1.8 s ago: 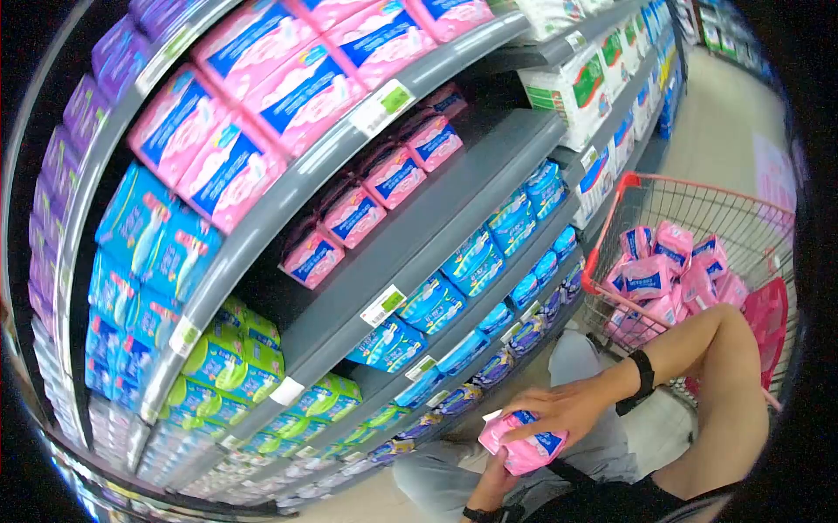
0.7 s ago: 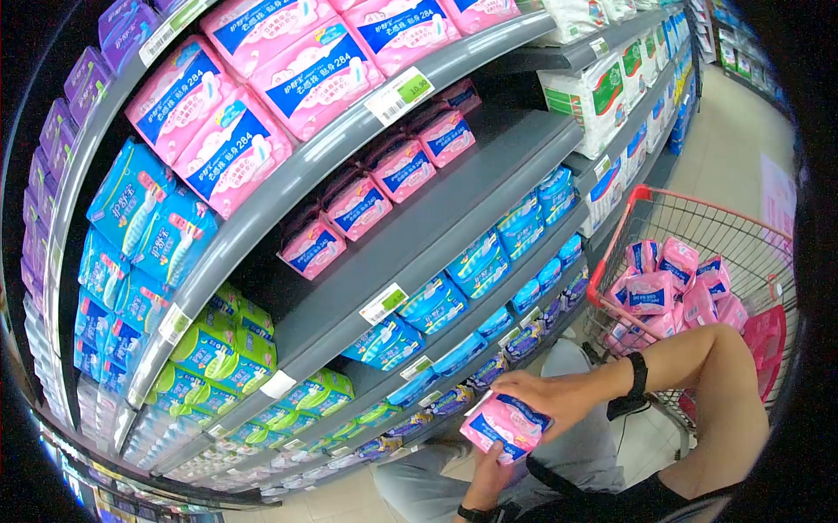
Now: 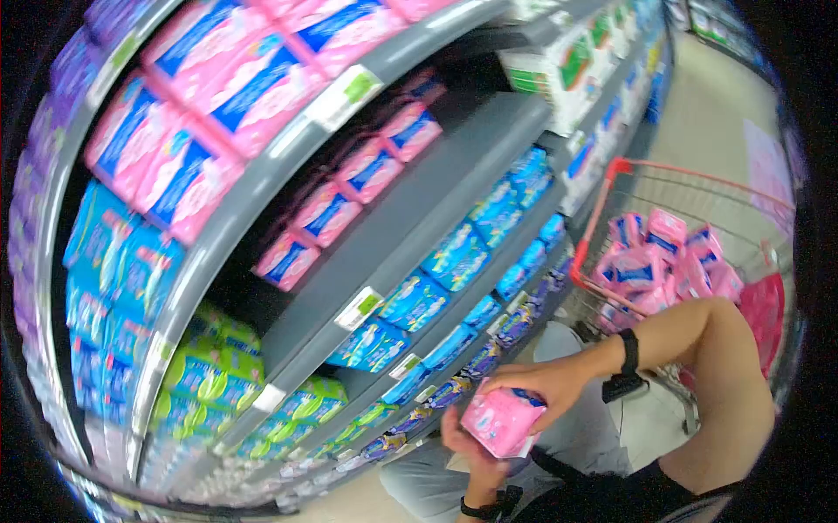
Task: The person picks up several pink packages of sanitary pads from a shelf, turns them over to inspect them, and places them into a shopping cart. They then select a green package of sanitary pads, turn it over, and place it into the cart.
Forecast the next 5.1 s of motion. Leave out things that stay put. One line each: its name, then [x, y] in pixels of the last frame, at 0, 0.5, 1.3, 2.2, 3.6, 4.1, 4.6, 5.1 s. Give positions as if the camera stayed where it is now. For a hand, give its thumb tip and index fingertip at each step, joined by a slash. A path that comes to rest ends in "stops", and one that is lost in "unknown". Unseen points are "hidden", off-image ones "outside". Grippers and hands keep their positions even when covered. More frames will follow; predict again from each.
pink sanitary pad package: [503, 420] [496, 417] [501, 410] [520, 424] [462, 441] [484, 425] [645, 229] hidden
left hand: [511, 433]/[448, 418] [515, 426]/[475, 410] [517, 450]/[472, 406] [540, 438]/[485, 418] [453, 457]/[430, 435] [478, 443]/[462, 423] [482, 420]/[490, 415] [490, 413]/[501, 412]
right hand: [534, 435]/[482, 392] [530, 441]/[488, 386] [525, 429]/[483, 394] [540, 435]/[499, 394] [474, 421]/[476, 431] [473, 424]/[465, 409] [642, 228]/[655, 189] [698, 234]/[728, 194]

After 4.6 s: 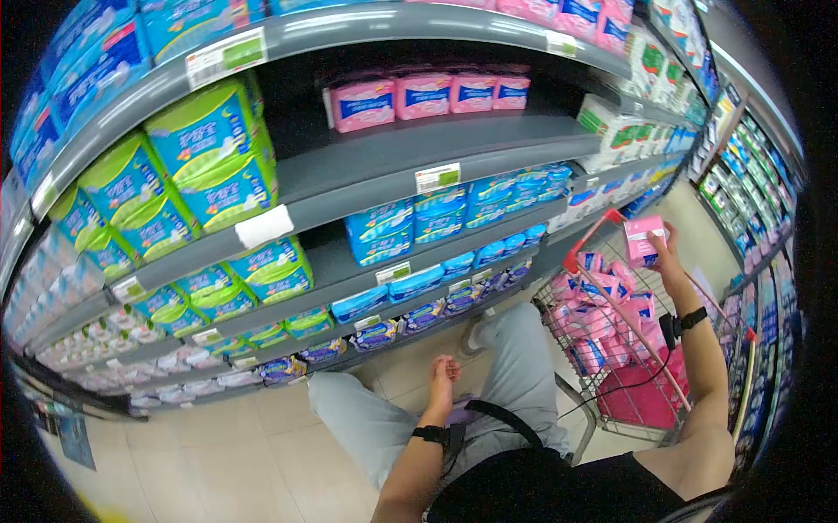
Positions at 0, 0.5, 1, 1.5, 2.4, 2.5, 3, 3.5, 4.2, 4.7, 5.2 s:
pink sanitary pad package: [511, 93] [511, 93] [511, 93] [511, 93] [511, 94] [512, 92] [532, 94] [600, 139] [511, 359] [513, 349] [509, 336]
left hand: [443, 359]/[450, 357] [452, 355]/[460, 358] [462, 361]/[462, 363] [455, 359]/[452, 358] [460, 359]/[459, 359] [460, 361]/[459, 360] [461, 365]/[460, 364] [462, 375]/[461, 372] [506, 374]/[484, 355] [529, 377]/[475, 338] [517, 365]/[475, 311]
right hand: [649, 234]/[656, 224] [670, 264]/[697, 247] [580, 161]/[596, 133] [500, 82]/[510, 66] [504, 88]/[513, 76] [509, 95]/[519, 82] [534, 110]/[543, 72] [611, 148]/[623, 117] [561, 375]/[543, 357] [550, 356]/[519, 298] [545, 346]/[512, 303]

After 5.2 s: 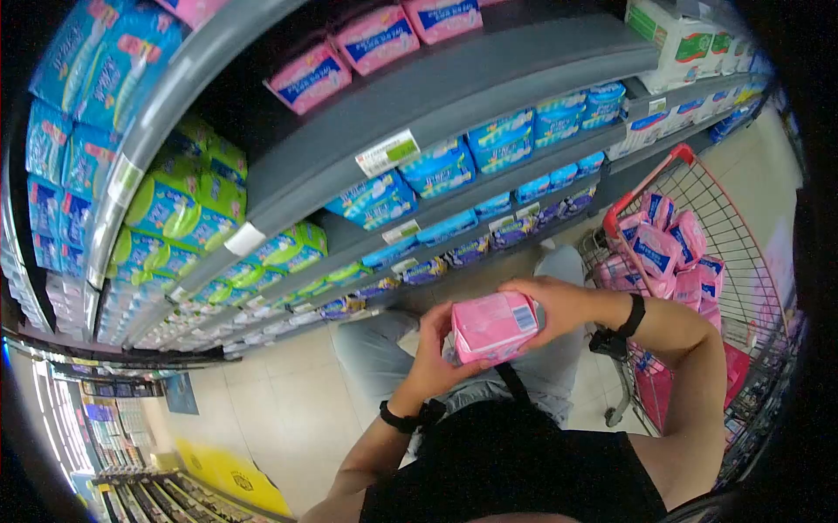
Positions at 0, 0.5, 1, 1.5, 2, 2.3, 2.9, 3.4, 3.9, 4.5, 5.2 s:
pink sanitary pad package: [495, 327] [503, 283] [513, 304] [476, 381] [457, 380] [427, 347] [431, 369] [476, 361] [455, 359] stops
left hand: [489, 366]/[448, 303] [492, 321]/[471, 256] [512, 337]/[486, 272] [471, 412]/[435, 358] [442, 387]/[430, 340] [433, 362]/[413, 317] [426, 380]/[411, 333] [475, 367]/[452, 321] [452, 360]/[442, 328] [456, 362]/[450, 333] [449, 373]/[430, 332]
right hand: [526, 353]/[499, 292] [533, 302]/[521, 249] [536, 332]/[522, 274] [518, 372]/[494, 343] [486, 406]/[466, 354] [442, 384]/[446, 331] [456, 337]/[435, 341] [500, 330]/[474, 333] [483, 325]/[453, 333] [487, 328]/[457, 334] [489, 320]/[455, 331]

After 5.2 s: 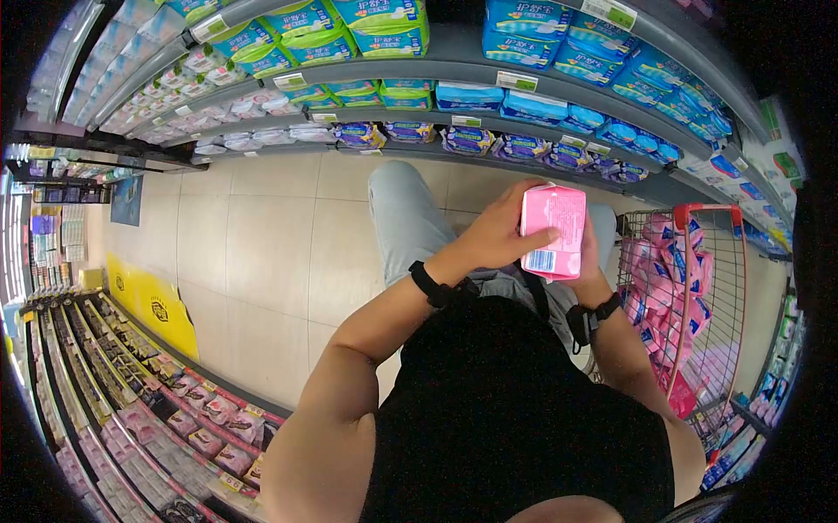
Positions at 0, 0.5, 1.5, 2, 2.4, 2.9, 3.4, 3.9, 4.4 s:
pink sanitary pad package: [553, 231] [512, 207] [498, 211] [504, 209] [506, 221] [506, 231] [559, 210] [713, 290] [713, 290]
left hand: [553, 235]/[543, 183] [528, 193]/[513, 147] [507, 195]/[507, 170] [510, 190]/[513, 174] [519, 207]/[522, 180] [536, 219]/[522, 173] [523, 194]/[518, 168] [540, 198]/[543, 199] [497, 193]/[498, 197]
right hand: [586, 207]/[544, 201] [572, 184]/[536, 172] [564, 215]/[578, 175] [562, 214]/[556, 190] [568, 218]/[559, 190] [563, 215]/[563, 183] [627, 214]/[620, 184] [703, 230]/[690, 203] [731, 121]/[711, 113]

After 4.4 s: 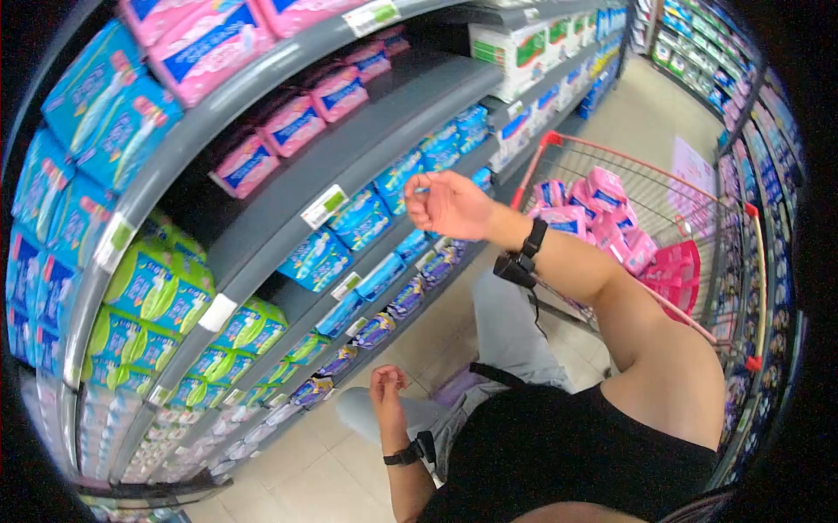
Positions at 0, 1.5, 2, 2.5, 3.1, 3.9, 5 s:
pink sanitary pad package: [339, 93] [358, 99] [403, 357] [424, 371] [423, 384] [431, 373] [429, 390]
left hand: [392, 372]/[396, 371] [389, 378]/[391, 376] [400, 378]/[390, 356] [372, 375]/[395, 348] [366, 381]/[399, 362] [395, 412]/[389, 348] [413, 440]/[380, 370]
right hand: [428, 173]/[413, 195] [364, 119]/[365, 80] [441, 378]/[412, 335] [449, 383]/[421, 345] [456, 404]/[410, 352] [460, 410]/[426, 330] [476, 397]/[411, 339]

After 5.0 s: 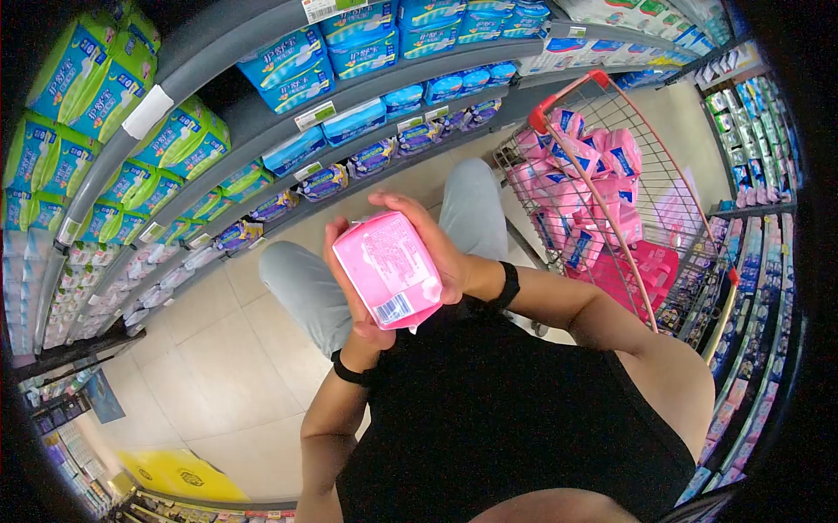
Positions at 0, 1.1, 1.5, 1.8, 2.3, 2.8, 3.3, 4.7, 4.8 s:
pink sanitary pad package: [389, 271] [386, 265] [384, 260] [379, 261] [374, 265] [377, 266] [383, 255] [375, 250] [372, 253]
left hand: [358, 343]/[330, 225] [350, 345]/[327, 213] [342, 336]/[322, 214] [334, 328]/[318, 214] [328, 328]/[307, 215] [331, 329]/[307, 213] [353, 347]/[324, 210] [331, 328]/[319, 205] [327, 315]/[317, 206]

